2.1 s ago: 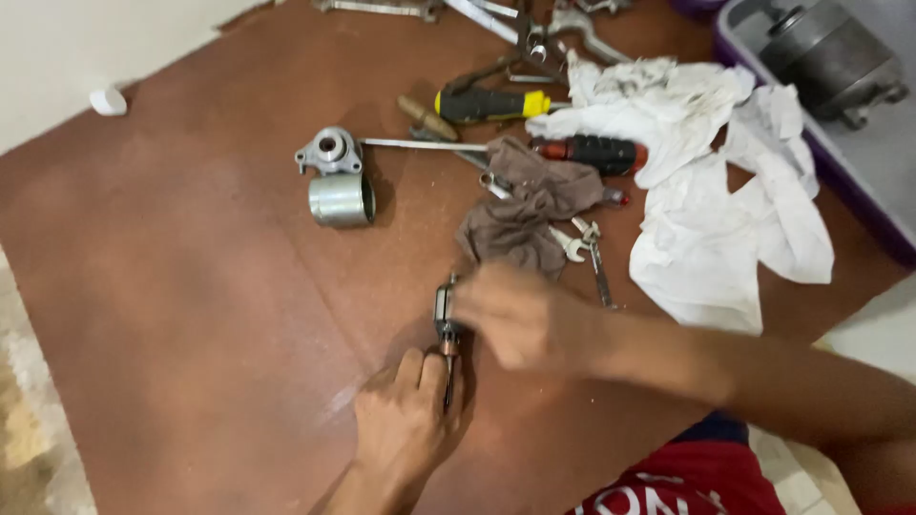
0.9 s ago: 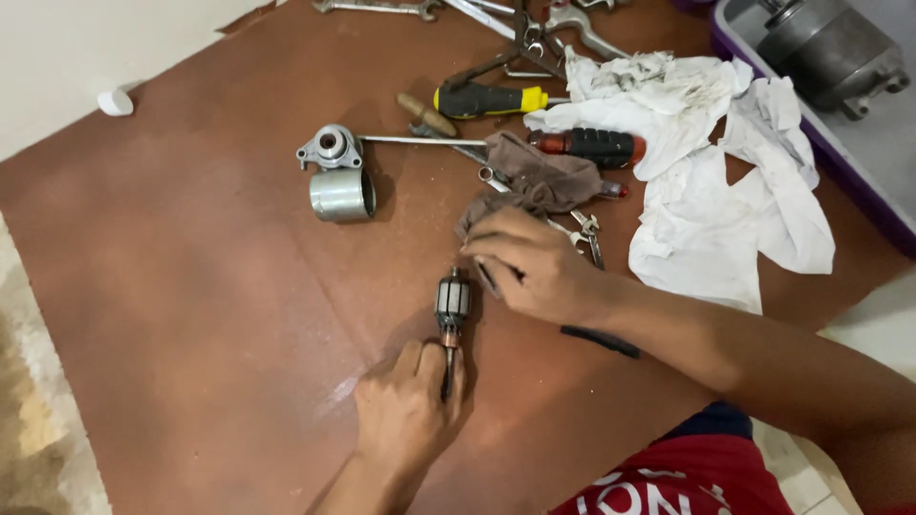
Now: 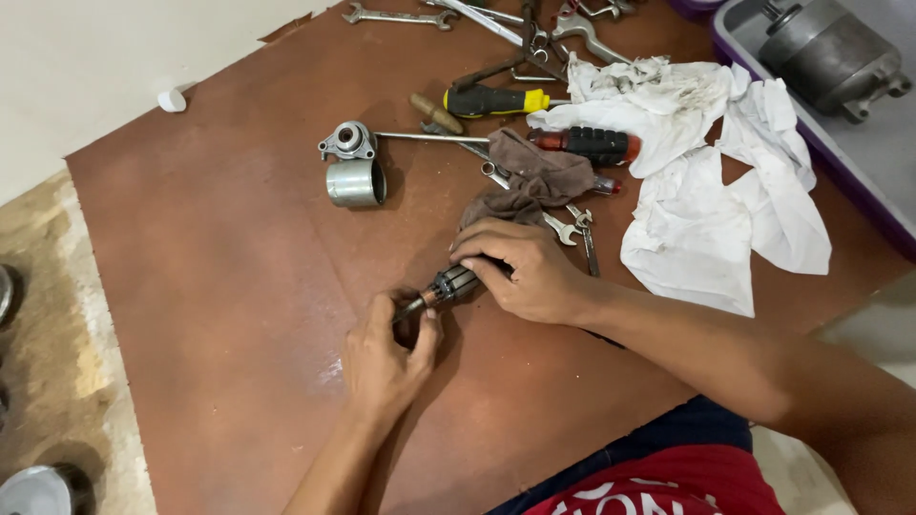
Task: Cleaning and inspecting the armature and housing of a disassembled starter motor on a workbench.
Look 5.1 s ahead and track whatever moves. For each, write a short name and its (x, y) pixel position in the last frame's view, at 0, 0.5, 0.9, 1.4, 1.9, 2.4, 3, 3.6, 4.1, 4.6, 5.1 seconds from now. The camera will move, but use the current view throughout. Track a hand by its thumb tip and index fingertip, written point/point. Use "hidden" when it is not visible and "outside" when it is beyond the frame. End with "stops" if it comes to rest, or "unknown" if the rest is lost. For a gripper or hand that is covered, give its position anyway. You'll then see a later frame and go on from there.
starter motor armature: (451, 285) (448, 283) (446, 279) (437, 287) (431, 293) (431, 290) (432, 290) (415, 264) (420, 270) stops
small folded sandpaper piece: (497, 265) (498, 266) (499, 267) (491, 283) (459, 295) (489, 284) (497, 248) (497, 248) (494, 252) (488, 258) (602, 152)
left hand: (434, 312)/(411, 294) (425, 301)/(415, 274) (421, 289)/(410, 255) (411, 291)/(404, 218) (441, 339)/(423, 223) (445, 338)/(419, 233) (426, 336)/(437, 257) (415, 301)/(406, 246) (428, 296)/(423, 247) (429, 300)/(418, 256) (430, 298)/(417, 257)
right hand: (464, 252)/(451, 259) (467, 256)/(457, 262) (466, 258)/(453, 262) (460, 279)/(448, 283) (451, 295)/(441, 302) (455, 283)/(447, 286) (471, 230)/(458, 229) (474, 236)/(460, 238) (474, 255)/(462, 254) (461, 250)/(451, 253) (560, 141)/(547, 140)

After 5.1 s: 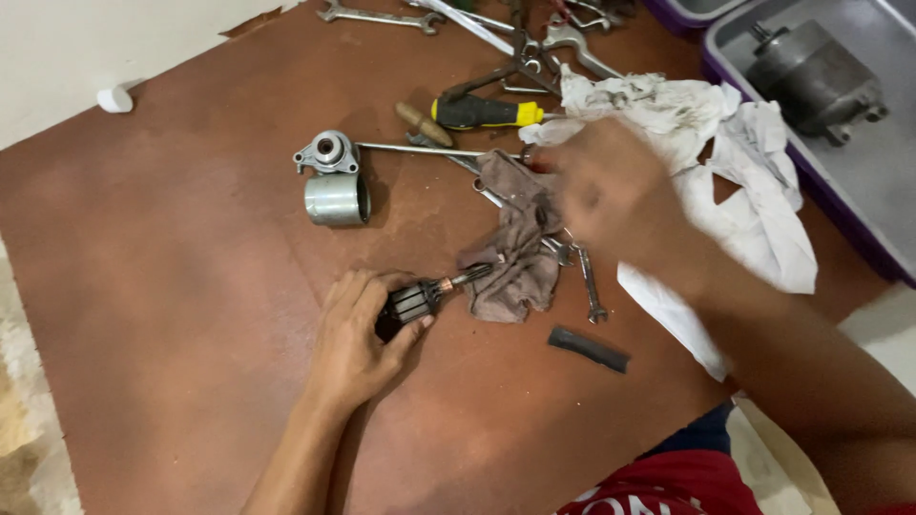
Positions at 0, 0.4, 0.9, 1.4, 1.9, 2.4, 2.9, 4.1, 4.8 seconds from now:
starter motor armature: (412, 302) (416, 295) (413, 298) (390, 327) (390, 318) (407, 261) (406, 268) (441, 282) (440, 309)
crumpled dirty white tissue: (651, 103) (641, 99) (510, 179) (390, 300) (400, 301) (407, 231) (407, 234) (441, 249) (437, 278)
small folded sandpaper piece: (605, 174) (683, 97) (592, 198) hidden hidden hidden hidden hidden hidden
left hand: (426, 324)/(412, 282) (425, 317)/(412, 278) (421, 322)/(409, 264) (421, 332)/(393, 248) (416, 333)/(366, 231) (448, 335)/(309, 216) (458, 335)/(363, 213) (445, 314)/(432, 361) (447, 308)/(449, 331)
right hand: (565, 162)/(551, 161) (680, 128)/(664, 61) (561, 199)/(531, 176) (416, 316)/(408, 313) (410, 338)/(377, 293) (422, 268)/(399, 230) (424, 288)/(405, 243) (418, 243)/(431, 259) (420, 261)/(460, 290)

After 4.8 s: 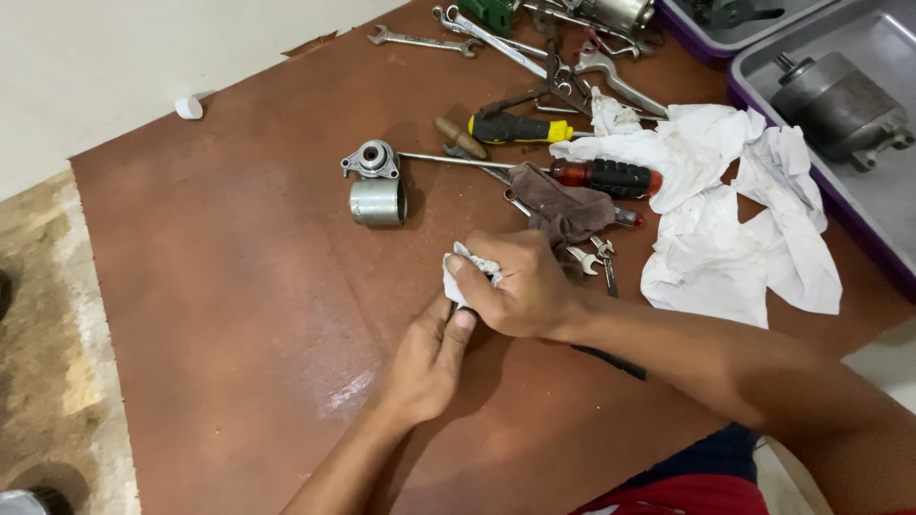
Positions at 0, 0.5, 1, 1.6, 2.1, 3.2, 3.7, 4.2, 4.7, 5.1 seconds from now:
starter motor armature: (465, 306) (480, 339) (469, 300) (463, 312) (392, 256) (448, 277) (481, 325) (472, 330) stops
crumpled dirty white tissue: (467, 273) (494, 310) (472, 279) (471, 280) (521, 199) (547, 171) stops
small folded sandpaper piece: hidden hidden hidden hidden hidden (493, 237) (537, 290) (537, 321) (526, 305) (527, 306)
left hand: (471, 308)/(471, 331) (461, 321)/(467, 374) (457, 314)/(465, 337) (467, 320)/(440, 325) (387, 284)/(396, 297) (448, 303)/(433, 308) (461, 347)/(436, 340) (454, 351)/(434, 336) (456, 352)/(442, 333) (457, 352)/(436, 342)
right hand: (451, 258)/(486, 287) (485, 309)/(472, 295) (461, 257)/(478, 291) (459, 270)/(476, 290) (508, 175)/(513, 203) (485, 252)/(481, 228) (515, 295)/(497, 278) (512, 323)/(505, 316) (519, 317)/(506, 319) (519, 314)/(506, 312)

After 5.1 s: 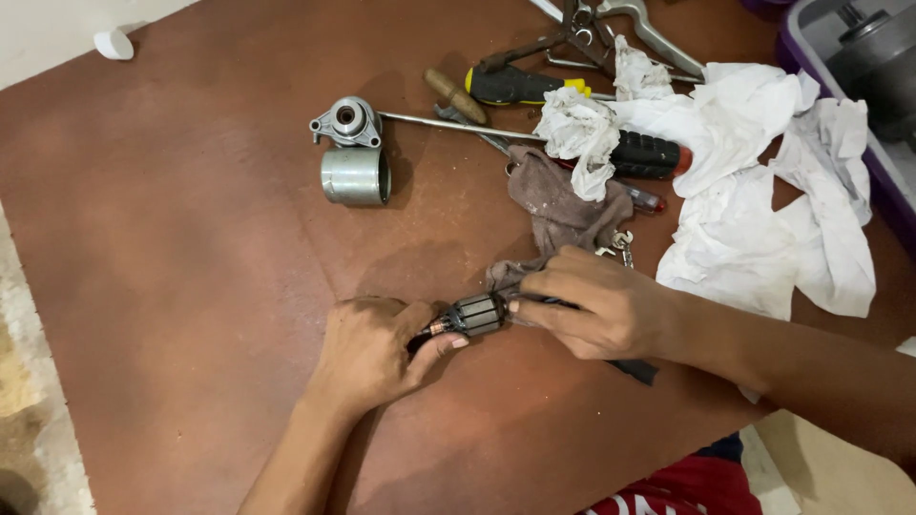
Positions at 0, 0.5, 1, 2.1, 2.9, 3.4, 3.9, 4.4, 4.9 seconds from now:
small folded sandpaper piece: (541, 299) (513, 293) (508, 292) (508, 294) hidden hidden hidden hidden hidden
right hand: (532, 309)/(516, 305) (538, 317)/(516, 308) (536, 322)/(513, 304) (516, 286)/(497, 285) (517, 289)/(494, 296) (527, 278)/(491, 292) (524, 274)/(489, 290) (521, 278)/(491, 293) (515, 280)/(487, 291)

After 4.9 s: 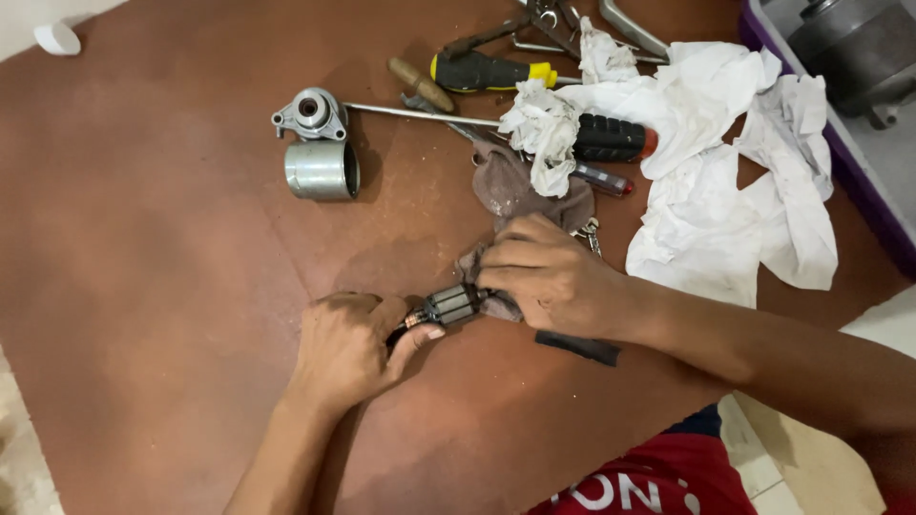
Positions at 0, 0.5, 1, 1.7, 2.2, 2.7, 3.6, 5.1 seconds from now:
starter motor armature: (449, 306) (448, 306) (448, 306) (448, 313) (449, 317) (439, 325) stops
brown cloth rag: (521, 200) (521, 200) (521, 200) (521, 200) (521, 200) (502, 245) (530, 220) (530, 220)
left hand: (435, 333)/(400, 320) (432, 334)/(405, 316) (429, 333)/(408, 311) (431, 344)/(413, 314) (440, 356)/(415, 298) (417, 345)/(399, 319) (411, 345)/(399, 313) (451, 373)/(428, 289)
right hand: (490, 268)/(462, 282) (495, 268)/(462, 283) (496, 267)/(462, 286) (498, 268)/(470, 278) (494, 279)/(475, 284) (502, 240)/(486, 240) (483, 312)/(463, 320) (478, 305)/(457, 313)

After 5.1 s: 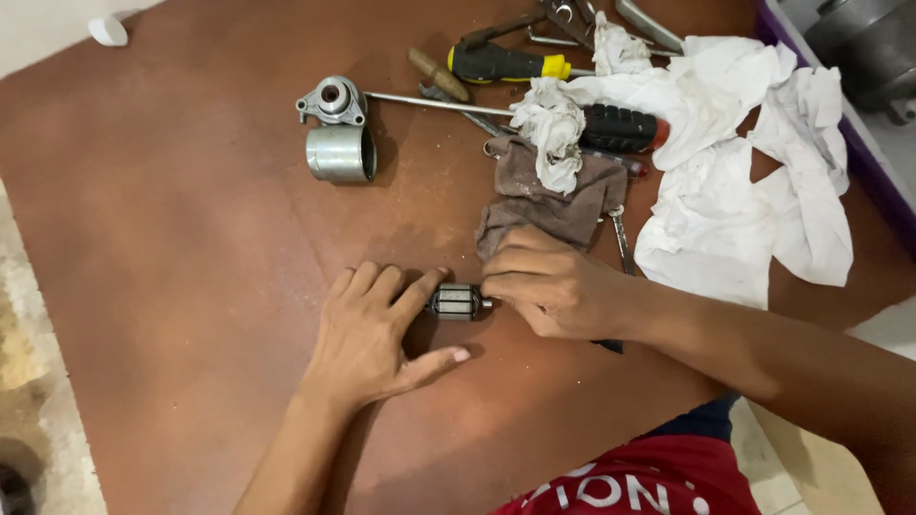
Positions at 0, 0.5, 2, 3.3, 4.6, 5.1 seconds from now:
left hand: (463, 353)/(444, 272) (463, 336)/(434, 289) (461, 327)/(438, 283) (459, 328)/(437, 282) (455, 327)/(439, 279) (457, 332)/(447, 279)
right hand: (490, 284)/(470, 291) (490, 289)/(469, 290) (492, 268)/(458, 290) stops

